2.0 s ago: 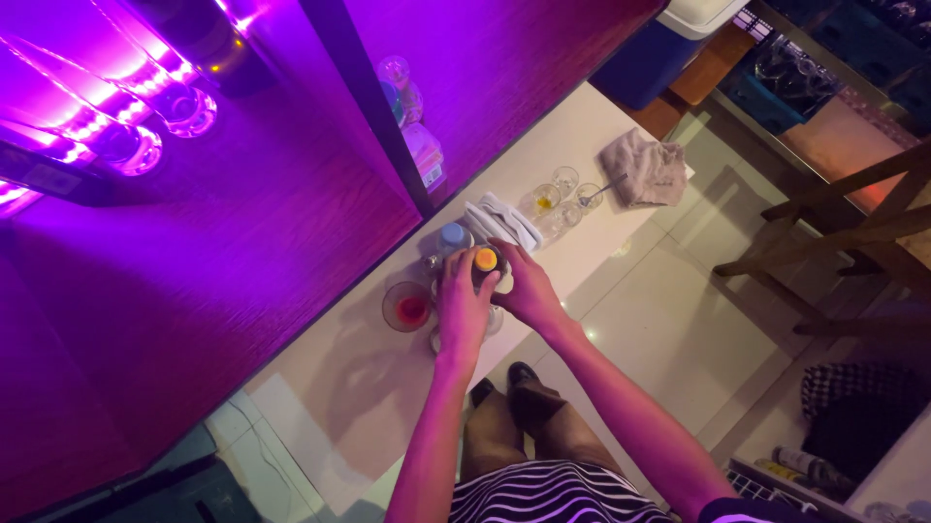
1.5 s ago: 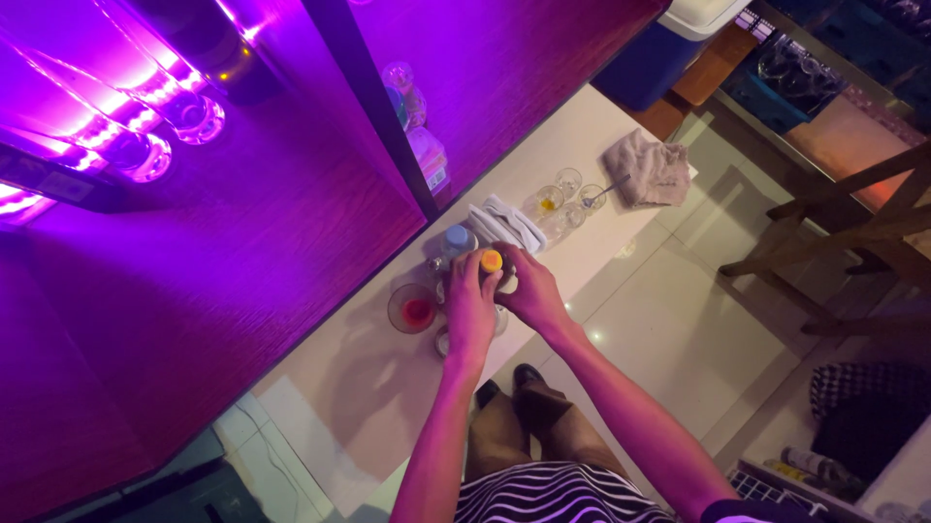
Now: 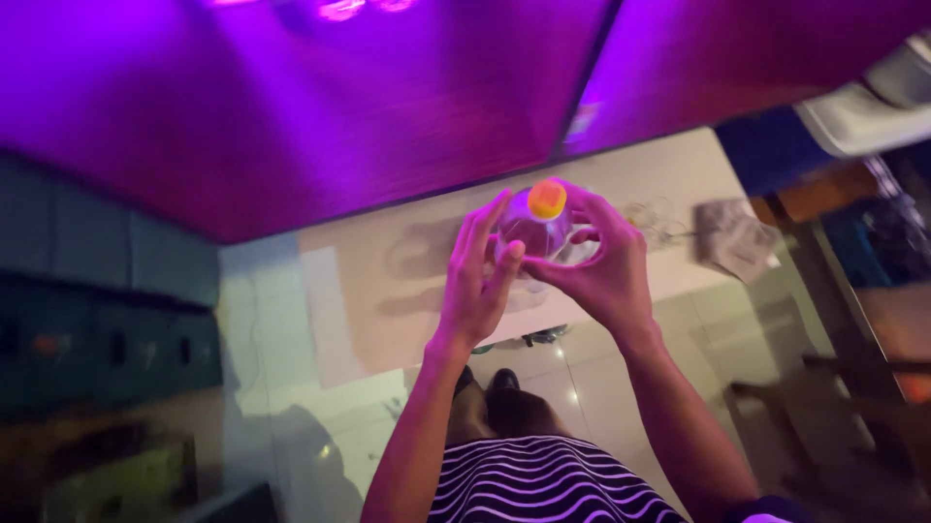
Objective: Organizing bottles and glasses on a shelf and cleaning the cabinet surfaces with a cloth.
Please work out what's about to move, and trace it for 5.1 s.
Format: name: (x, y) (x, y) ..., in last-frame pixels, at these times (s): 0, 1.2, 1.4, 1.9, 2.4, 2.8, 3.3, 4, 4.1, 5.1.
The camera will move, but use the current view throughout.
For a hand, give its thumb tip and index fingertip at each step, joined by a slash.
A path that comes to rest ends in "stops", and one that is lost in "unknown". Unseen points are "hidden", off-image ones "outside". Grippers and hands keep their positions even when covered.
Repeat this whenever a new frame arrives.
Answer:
orange-capped vinegar bottle: (535, 225) (229, 164) (231, 150) (238, 108) (242, 111) (232, 118) (231, 105) (227, 80) (226, 69) (177, 15)
left hand: (522, 242)/(505, 191) (203, 182)/(173, 134) (210, 172)/(175, 125) (241, 180)/(209, 169) (261, 189)/(238, 176) (251, 193)/(232, 185) (249, 188)/(232, 177) (249, 168)/(238, 155) (255, 165)/(239, 143) (232, 110)/(177, 59)
right hand: (521, 261)/(556, 183) (214, 195)/(238, 116) (219, 184)/(238, 105) (243, 165)/(272, 107) (256, 170)/(273, 161) (254, 180)/(266, 168) (252, 174)/(270, 164) (260, 156)/(265, 142) (255, 151)/(262, 137) (219, 96)/(208, 55)

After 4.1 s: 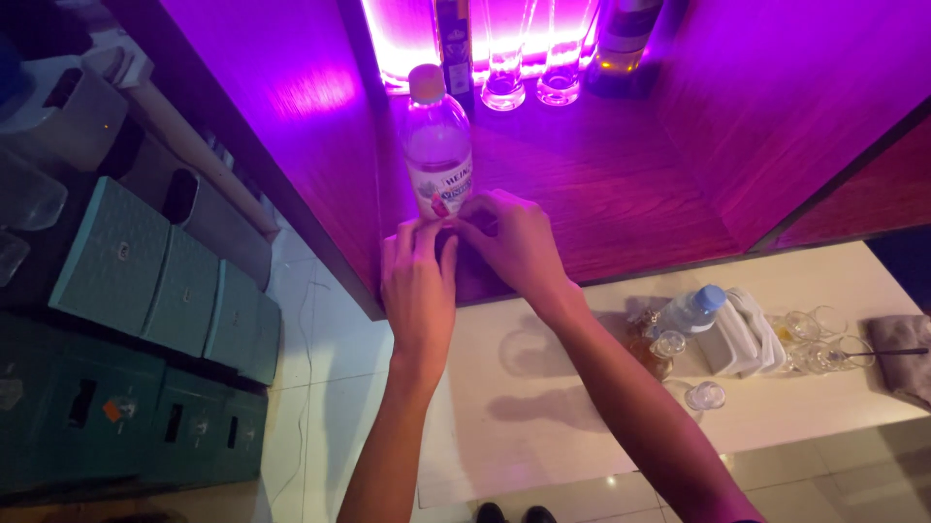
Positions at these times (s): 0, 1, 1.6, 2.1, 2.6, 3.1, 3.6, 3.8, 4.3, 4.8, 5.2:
orange-capped vinegar bottle: (438, 148) (399, 111) (400, 86) (400, 72) (400, 61) (399, 59) (399, 101) stops
left hand: (455, 240)/(444, 217) (434, 185)/(398, 136) (430, 148)/(398, 106) (433, 142)/(401, 93) (435, 126)/(403, 77) (440, 131)/(409, 87) (469, 177)/(444, 137) (511, 197)/(490, 148) (601, 275)/(600, 219) (665, 366)/(668, 323) (708, 419)/(707, 380)
right hand: (455, 226)/(462, 213) (426, 171)/(423, 135) (418, 134)/(415, 108) (424, 124)/(415, 86) (426, 119)/(425, 90) (428, 128)/(427, 88) (468, 165)/(474, 122) (520, 200)/(521, 146) (626, 288)/(637, 228) (744, 367)/(749, 311) (791, 414)/(785, 365)

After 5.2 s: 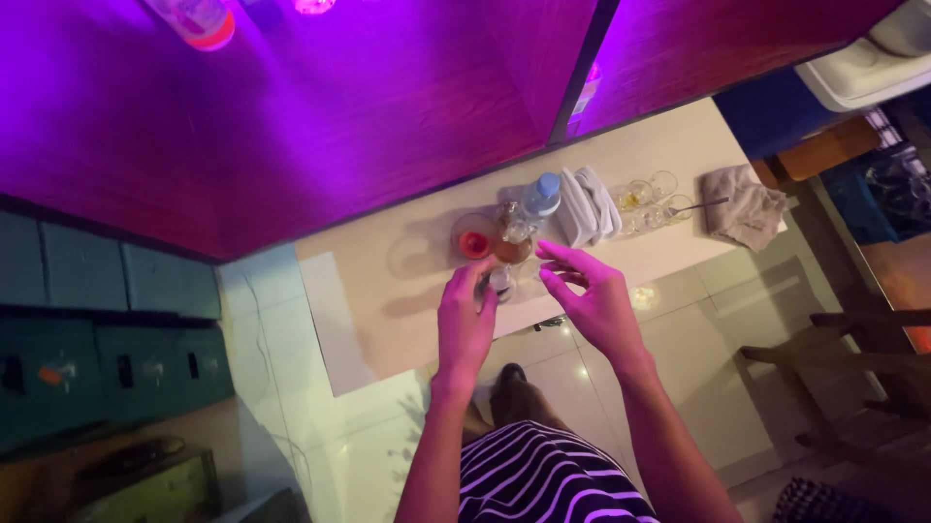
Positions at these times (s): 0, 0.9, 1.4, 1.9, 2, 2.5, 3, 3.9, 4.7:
glass cruet with dark liquid: (499, 285) (499, 285) (492, 283) (492, 282) (491, 283) (492, 282) (489, 284) (493, 287) (477, 298)
left hand: (493, 290)/(491, 259) (501, 300)/(481, 268) (505, 298)/(481, 265) (499, 289)/(485, 266) (493, 291)/(483, 265) (508, 290)/(487, 268) (506, 308)/(482, 289) (505, 305)/(504, 297) (485, 321)/(484, 313)
right hand: (543, 277)/(543, 239) (544, 298)/(550, 282) (537, 295)/(564, 258) (554, 282)/(557, 273) (556, 281)/(560, 272) (560, 286)/(568, 285) (542, 298)/(556, 286) (537, 300)/(532, 296) (534, 309)/(529, 302)

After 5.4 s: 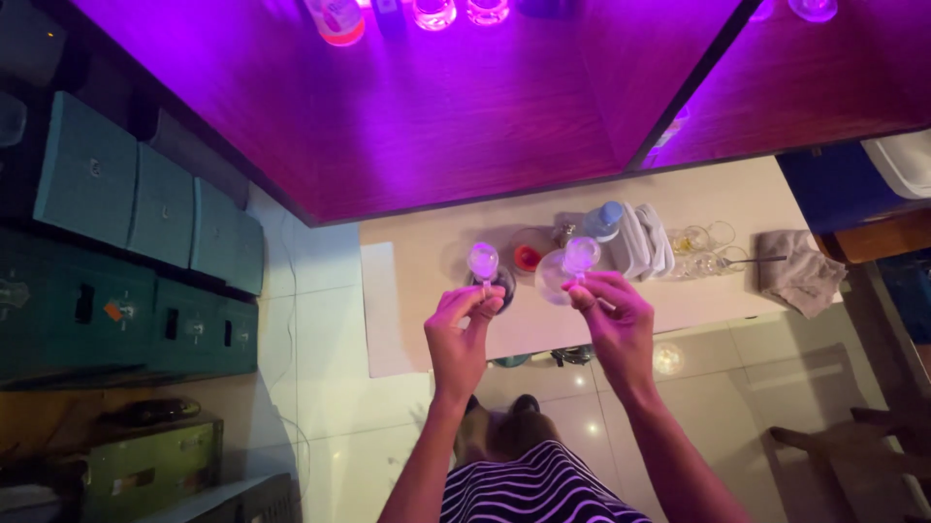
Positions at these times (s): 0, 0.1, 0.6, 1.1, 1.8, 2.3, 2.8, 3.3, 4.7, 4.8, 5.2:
glass cruet with dark liquid: (489, 276) (478, 266) (436, 177) (401, 126) (382, 112) (356, 98) (326, 52) (322, 41) (341, 52) stops
clear glass cruet: (567, 269) (560, 259) (515, 166) (468, 115) (455, 96) (426, 81) (380, 38) (380, 31) (397, 47) stops
left hand: (498, 299)/(496, 288) (487, 288)/(486, 274) (438, 198)/(439, 182) (402, 129)/(400, 123) (392, 120)/(376, 110) (376, 117)/(320, 77) (344, 69)/(289, 36) (338, 62)/(276, 31) (586, 247)/(582, 239) (585, 256)/(582, 251) (554, 292)/(553, 284)
right hand: (573, 291)/(568, 282) (566, 278)/(561, 272) (514, 179)/(510, 171) (468, 115)/(466, 106) (454, 123)/(467, 87) (421, 111)/(437, 49) (375, 68)/(393, 8) (376, 62)/outside (641, 251)/(644, 231) (630, 257)/(631, 242) (603, 268)/(602, 243)

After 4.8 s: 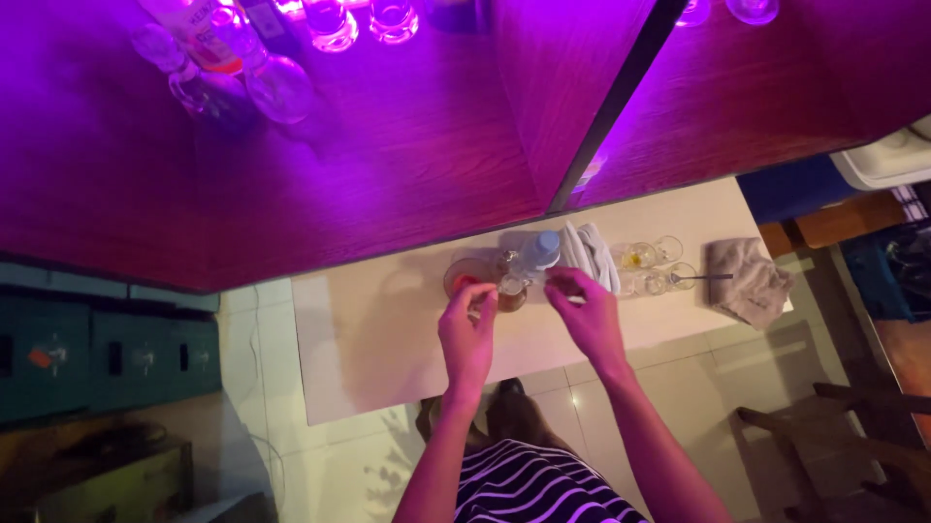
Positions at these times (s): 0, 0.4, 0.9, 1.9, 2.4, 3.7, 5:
glass cruet with amber liquid: (511, 293) (509, 287) (516, 300) (517, 301) (521, 306) (481, 177) (405, 31)
drinking glass with red liquid: (467, 280) (467, 280) (467, 280) (470, 296) (465, 310) (384, 180) (348, 50)
left hand: (495, 295)/(493, 287) (479, 324)/(478, 315) (473, 324)/(446, 304) (489, 315)/(451, 278) (481, 332)/(445, 290) (410, 205)/(324, 141) (375, 61)/(287, 22)
right hand: (548, 288)/(550, 270) (530, 294)/(528, 267) (523, 318)/(529, 305) (523, 310)/(527, 306) (531, 318)/(531, 311) (481, 175)/(484, 171) (394, 15)/(410, 15)

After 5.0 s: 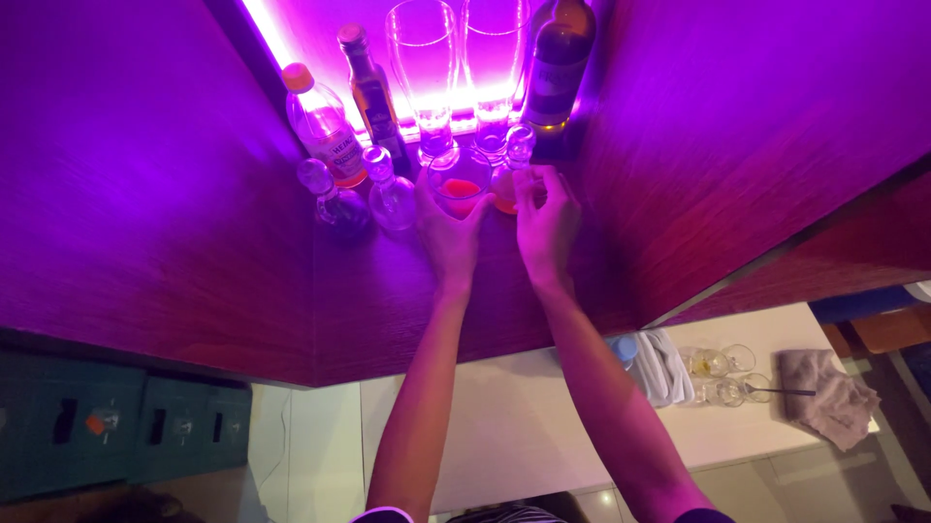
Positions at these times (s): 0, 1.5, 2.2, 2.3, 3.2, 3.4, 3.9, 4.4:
glass cruet with amber liquid: (512, 176) (523, 203) stops
drinking glass with red liquid: (460, 189) (465, 208) stops
blue-capped water bottle: (623, 352) (623, 352) (623, 352) (623, 352) (621, 375) (615, 381) (597, 405) (623, 387)
small glass shaker with metal top: (581, 371) (581, 371) (581, 371) (581, 371) (581, 384) (570, 389) (544, 411) (530, 408)
left hand: (489, 202)/(417, 171) (630, 412)/(619, 401) (597, 412)/(593, 400) (588, 404)/(580, 387) (587, 396)/(577, 371) (576, 403)/(572, 380) (557, 420)/(543, 403) (555, 422)/(531, 395)
right hand: (518, 172)/(528, 170) (665, 409)/(679, 387) (647, 412)/(666, 385) (635, 411)/(659, 380) (613, 392)/(642, 361) (606, 401)/(633, 367) (591, 427)/(619, 385) (609, 419)/(652, 378)

